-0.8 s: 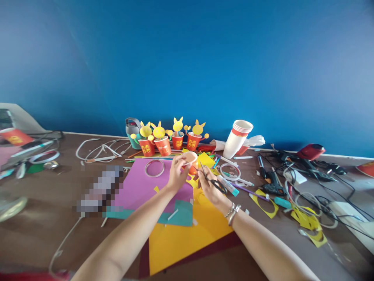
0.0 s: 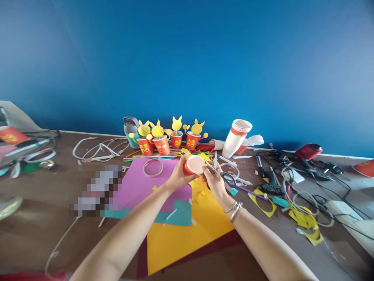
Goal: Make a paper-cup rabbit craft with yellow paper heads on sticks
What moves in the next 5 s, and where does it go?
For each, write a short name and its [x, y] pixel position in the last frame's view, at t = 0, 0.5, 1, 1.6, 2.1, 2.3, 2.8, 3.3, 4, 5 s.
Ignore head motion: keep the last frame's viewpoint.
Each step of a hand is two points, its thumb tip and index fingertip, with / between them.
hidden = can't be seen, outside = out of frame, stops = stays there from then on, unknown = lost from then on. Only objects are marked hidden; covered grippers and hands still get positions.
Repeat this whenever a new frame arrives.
red paper cup: [193, 165] [192, 166] [185, 160] [177, 156] [182, 158] stops
black-handled scissors: [220, 173] [215, 175] [208, 185] [201, 196] stops
thin pale orange stick: hidden hidden hidden hidden hidden hidden [225, 162] [218, 187] [212, 185] [216, 176]
left hand: [198, 176]/[191, 155] [198, 177]/[193, 162] [191, 165]/[184, 155] [184, 159]/[176, 153] [188, 162]/[180, 154] [189, 163]/[181, 154] [189, 163]/[181, 155] [186, 160]/[181, 154] stops
right hand: [204, 165]/[206, 165] [203, 166]/[202, 172] unknown

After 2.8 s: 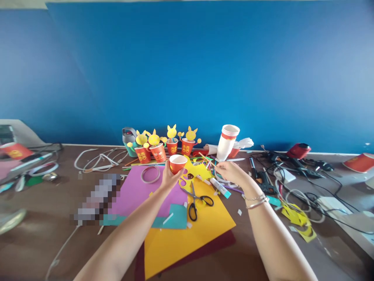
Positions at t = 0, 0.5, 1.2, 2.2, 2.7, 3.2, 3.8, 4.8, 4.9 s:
red paper cup: [178, 164] [176, 163] [175, 163] [177, 163] [177, 164] [176, 164] [184, 167] [190, 174] [189, 174]
thin pale orange stick: [217, 165] [210, 189] [205, 188] [207, 179] [207, 183] [209, 179] [211, 159] [206, 167] [205, 168]
left hand: [184, 168]/[177, 161] [182, 166]/[177, 160] [182, 165]/[177, 160] [181, 166]/[177, 161] [180, 166]/[177, 161] [181, 167]/[177, 161] [190, 175]/[182, 162] [193, 186]/[189, 165] [193, 186]/[188, 164]
right hand: [217, 169]/[219, 175] [203, 187]/[204, 191] [204, 190]/[201, 193] [199, 171]/[197, 171] [195, 176]/[194, 178] [195, 171]/[194, 170] [210, 156]/[206, 159] unknown

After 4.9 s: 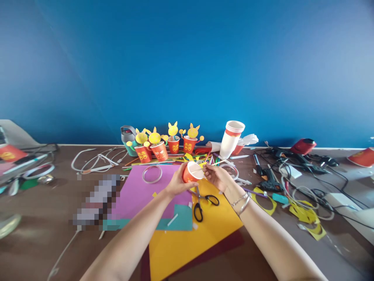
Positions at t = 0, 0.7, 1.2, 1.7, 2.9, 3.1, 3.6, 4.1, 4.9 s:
red paper cup: [193, 173] [192, 171] [190, 170] [190, 170] [193, 173] [190, 171] [192, 171] [187, 167] [180, 161]
thin pale orange stick: [209, 166] [211, 166] [212, 168] [211, 169] [205, 164] [184, 176] [182, 179] [186, 200] [204, 200]
left hand: [197, 185]/[191, 163] [197, 180]/[191, 163] [196, 177]/[188, 161] [195, 178]/[188, 160] [198, 185]/[192, 164] stops
right hand: [204, 165]/[205, 167] [203, 163]/[205, 167] [202, 165]/[205, 169] [201, 166]/[205, 167] [213, 155]/[216, 161] [204, 161]/[210, 168] [200, 165]/[206, 169] [185, 194]/[182, 192] [189, 177]/[193, 191]

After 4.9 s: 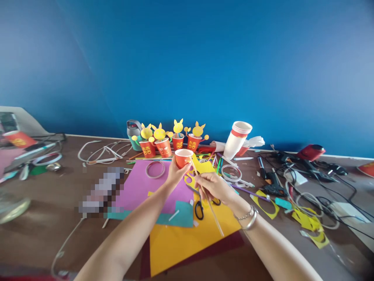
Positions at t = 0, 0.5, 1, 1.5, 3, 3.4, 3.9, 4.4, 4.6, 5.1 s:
red paper cup: [183, 158] [184, 159] [186, 159] [191, 163] stops
thin pale orange stick: [207, 199] [208, 200] [209, 198] [206, 194] [202, 195] [202, 195] [203, 191] [204, 192] stops
left hand: [189, 163]/[184, 157] [191, 165]/[183, 157] [192, 168]/[184, 157] [196, 174]/[187, 158] [194, 171]/[186, 156] stops
right hand: [194, 174]/[196, 189] [192, 179]/[194, 193] [196, 173]/[194, 185] [193, 172]/[192, 183] [192, 177]/[189, 186] [192, 177]/[191, 186] [193, 175]/[195, 184] [193, 174]/[194, 184] [194, 174]/[193, 182] [194, 174]/[196, 184]

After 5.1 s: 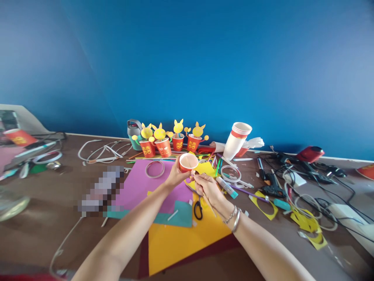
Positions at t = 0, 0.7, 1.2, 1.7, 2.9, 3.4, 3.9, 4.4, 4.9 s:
red paper cup: [188, 162] [189, 163] [187, 163] [188, 162] [189, 163] [180, 157] [180, 158] [184, 160] [193, 168]
black-handled scissors: [199, 201] [199, 201] [199, 201] [199, 201] [199, 201] [199, 201] [200, 198] [219, 174] [205, 174]
thin pale orange stick: [205, 194] [208, 194] [203, 188] [202, 187] hidden [207, 183] [212, 194] stops
left hand: [194, 171]/[187, 156] [195, 171]/[188, 157] [191, 169]/[186, 157] [190, 170]/[187, 156] [191, 170]/[187, 156] [186, 162]/[180, 152] [187, 162]/[181, 153] [191, 165]/[184, 155] [198, 176]/[192, 160]

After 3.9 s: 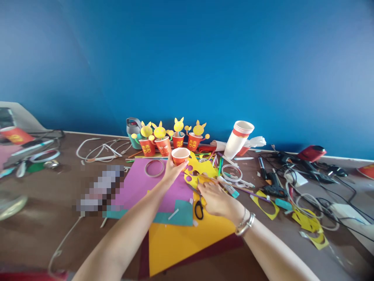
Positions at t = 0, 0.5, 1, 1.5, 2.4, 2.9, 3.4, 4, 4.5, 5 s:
red paper cup: [181, 157] [184, 159] [194, 167] [195, 169] [196, 171] [197, 171] [197, 170] [195, 170] [187, 159] [185, 159]
black-handled scissors: [201, 198] [221, 174] [207, 174] [207, 174] [207, 176] [205, 178] [206, 175] [207, 177] [197, 194] [199, 194]
left hand: [188, 161]/[181, 152] [192, 165]/[184, 154] [199, 175]/[193, 159] [199, 178]/[196, 161] [199, 178]/[199, 161] [201, 178]/[200, 161] [201, 178]/[200, 160] [198, 174]/[195, 162] [193, 164]/[186, 154] [191, 164]/[183, 153]
right hand: [208, 200]/[198, 191] [209, 173]/[206, 168] [206, 173]/[200, 162] [206, 175]/[199, 163] [205, 176]/[198, 165] [208, 177]/[200, 163] [205, 176]/[199, 165] [208, 178]/[202, 167] [206, 191]/[194, 182] [220, 185]/[217, 187]

